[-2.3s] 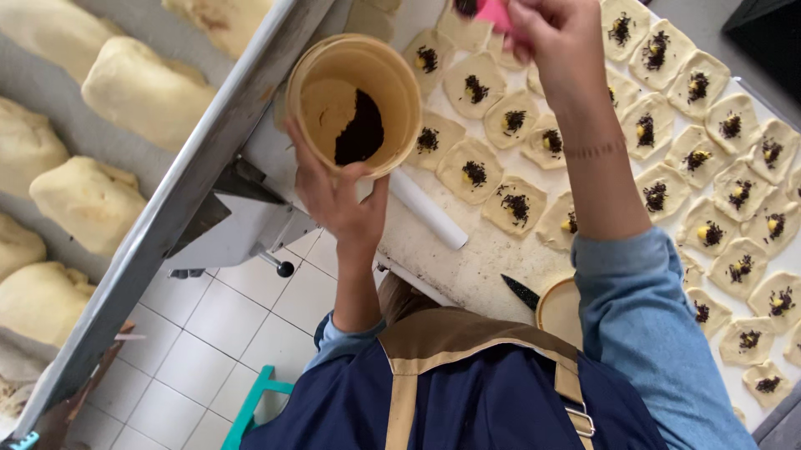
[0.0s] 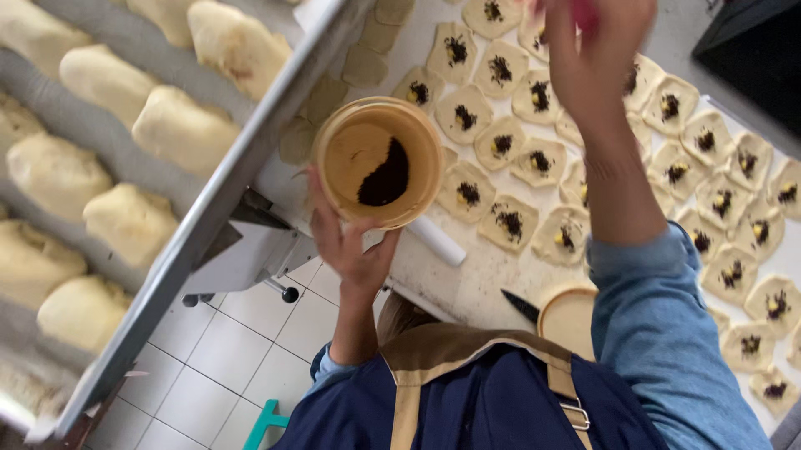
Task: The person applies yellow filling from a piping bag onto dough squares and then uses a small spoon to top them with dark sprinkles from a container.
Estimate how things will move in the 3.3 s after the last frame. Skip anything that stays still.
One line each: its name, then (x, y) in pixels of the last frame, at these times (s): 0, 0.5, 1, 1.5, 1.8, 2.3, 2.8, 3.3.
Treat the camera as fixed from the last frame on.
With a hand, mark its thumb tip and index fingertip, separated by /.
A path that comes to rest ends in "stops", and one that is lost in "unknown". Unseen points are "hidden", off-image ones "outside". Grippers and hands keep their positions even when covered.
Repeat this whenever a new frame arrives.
round beige plastic sprinkle container: (378, 162) (444, 198) (318, 283) (313, 313) (394, 302) (389, 323) (401, 428) (451, 411)
small pink spoon: (583, 15) (450, 200) (463, 151) (479, 94) (398, 322) (385, 331) hidden hidden
round beige plastic lid: (571, 321) (571, 321) (571, 321) (571, 321) (571, 321) (543, 308) outside (460, 438)
left hand: (405, 210)/(376, 214) (443, 239)/(424, 252) (358, 313)/(336, 329) (350, 342)/(329, 356) (404, 345)/(379, 353) (406, 363)/(378, 376) outside (482, 441)/(463, 445)
right hand: (563, 16)/(562, 32) (463, 196)/(444, 189) (505, 3)/(506, 19) (456, 129)/(438, 147) (439, 314)/(419, 284) (569, 266)/(577, 264) outside (471, 386)/(453, 352)

